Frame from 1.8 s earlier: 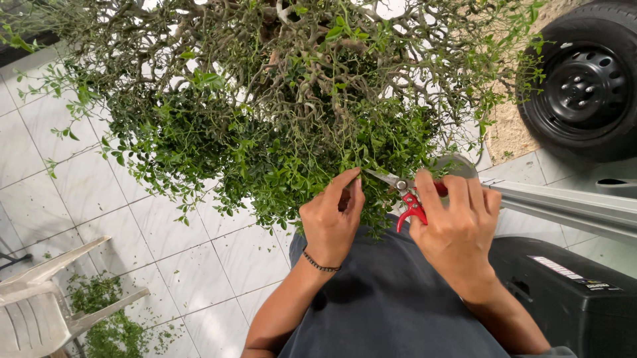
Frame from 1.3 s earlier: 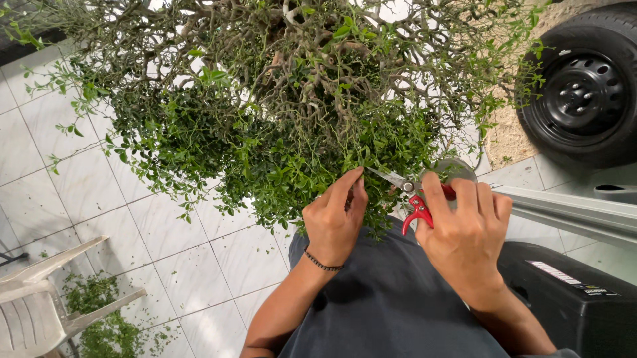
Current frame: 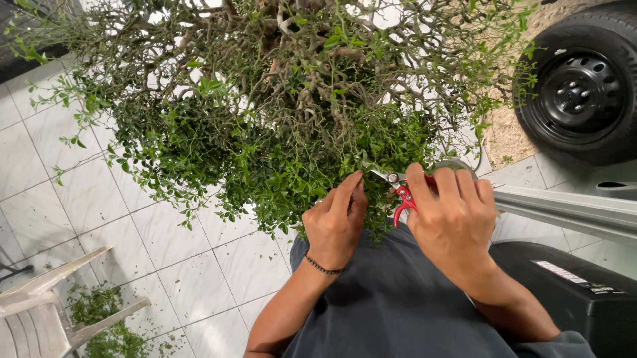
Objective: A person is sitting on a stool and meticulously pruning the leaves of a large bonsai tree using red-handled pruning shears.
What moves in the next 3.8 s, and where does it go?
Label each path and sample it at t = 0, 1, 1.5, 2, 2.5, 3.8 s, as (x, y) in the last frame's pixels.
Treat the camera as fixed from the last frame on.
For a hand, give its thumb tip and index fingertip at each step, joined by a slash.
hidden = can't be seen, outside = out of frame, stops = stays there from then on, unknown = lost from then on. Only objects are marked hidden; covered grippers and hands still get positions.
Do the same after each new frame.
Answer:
red-handled pruning shears: (401, 187) (450, 215) (422, 248) (382, 279) (267, 254) (271, 214)
left hand: (359, 190)/(360, 181) (346, 200)/(353, 188) (253, 244)/(243, 239) (226, 232)/(236, 217) (238, 195)/(246, 179) (262, 183)/(257, 171)
right hand: (440, 204)/(418, 179) (457, 238)/(457, 210) (417, 261)/(407, 238) (364, 294)/(376, 264) (266, 263)/(253, 264) (269, 215)/(256, 226)

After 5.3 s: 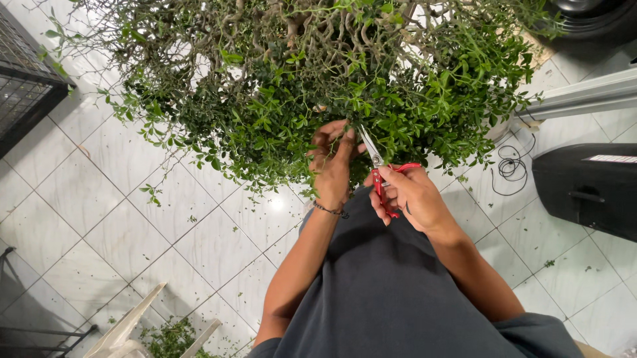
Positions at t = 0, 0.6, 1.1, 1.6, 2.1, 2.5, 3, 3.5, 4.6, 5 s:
red-handled pruning shears: (382, 169) (381, 164) (382, 170) (396, 165) (415, 171) (400, 163) (394, 162) stops
right hand: (382, 173)/(372, 191) (378, 170)/(367, 185) (381, 172)/(372, 193) (390, 175)/(391, 187) (414, 188)/(418, 169) (411, 182)/(409, 154) (405, 182)/(404, 156) (405, 182)/(404, 153) (406, 176)/(405, 150) (403, 173)/(400, 149)

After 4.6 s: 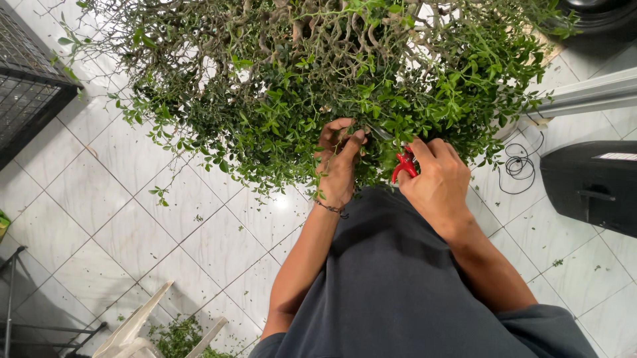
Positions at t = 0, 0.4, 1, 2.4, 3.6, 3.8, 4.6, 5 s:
red-handled pruning shears: (404, 158) (401, 157) (412, 162) (396, 172) (389, 163) stops
left hand: (361, 136)/(353, 129) (361, 135)/(353, 128) (353, 129)/(350, 126) (333, 142)/(331, 139) (340, 145)/(338, 148) (339, 142)/(339, 148) (344, 139)/(344, 146) (342, 133)/(340, 135)
right hand: (414, 176)/(413, 150) (410, 173)/(408, 149) (419, 184)/(421, 155) (387, 182)/(391, 202) (381, 174)/(383, 199) (379, 174)/(381, 200) (380, 169)/(380, 196) (383, 170)/(386, 200)

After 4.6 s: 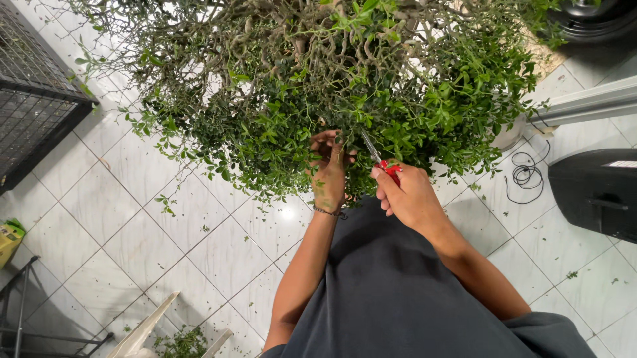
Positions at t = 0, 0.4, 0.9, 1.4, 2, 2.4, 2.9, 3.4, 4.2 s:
red-handled pruning shears: (383, 165) (386, 166) (383, 166) (375, 178) (377, 165) (376, 172) (392, 186) (450, 203) (456, 180)
left hand: (343, 147)/(343, 153) (340, 141)/(339, 143) (341, 142)/(339, 140) (338, 152)/(336, 151) (343, 142)/(341, 142) (340, 145)/(339, 141) (340, 148)/(339, 147) (384, 185)/(386, 178) (337, 145)/(363, 122)
right hand: (377, 175)/(378, 202) (379, 176)/(383, 205) (378, 173)/(380, 203) (370, 182)/(361, 211) (374, 165)/(364, 188) (370, 174)/(364, 197) (385, 200)/(390, 220) (445, 218)/(438, 217) (450, 192)/(451, 176)

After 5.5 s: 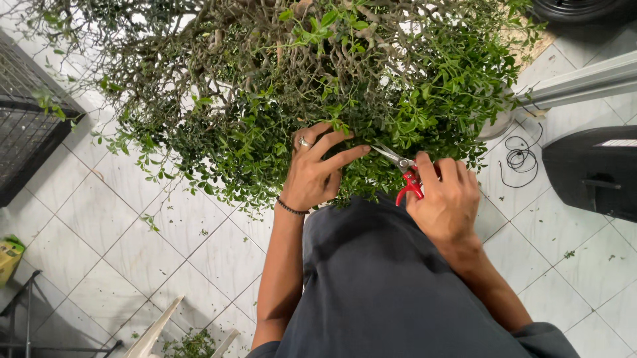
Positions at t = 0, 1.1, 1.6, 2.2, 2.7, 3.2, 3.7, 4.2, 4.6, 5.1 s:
red-handled pruning shears: (409, 172) (406, 161) (402, 159) (406, 158) (404, 157) (410, 157) (413, 157) (409, 152) (408, 155) (406, 159)
right hand: (425, 192)/(424, 161) (417, 180)/(418, 151) (415, 178)/(413, 152) (425, 173)/(420, 150) (421, 178)/(416, 153) (435, 173)/(423, 145) (438, 172)/(427, 146) (434, 174)/(423, 148) (423, 177)/(423, 151) (413, 186)/(418, 157)

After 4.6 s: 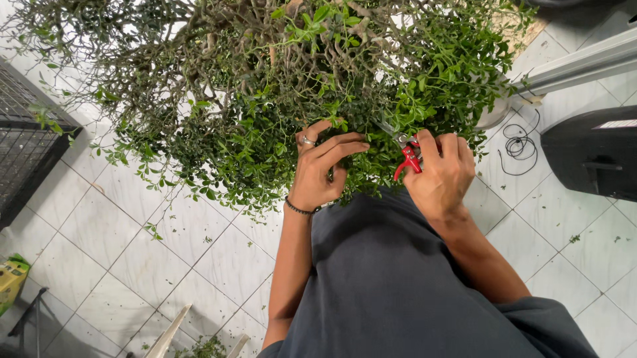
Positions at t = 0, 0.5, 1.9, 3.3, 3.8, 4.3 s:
red-handled pruning shears: (407, 147) (405, 152) (414, 145) (411, 132) (407, 130) (405, 129)
right hand: (423, 169)/(422, 143) (415, 179)/(418, 149) (441, 169)/(431, 130) (410, 157)/(427, 137) (411, 157)/(425, 131) (416, 157)/(425, 134)

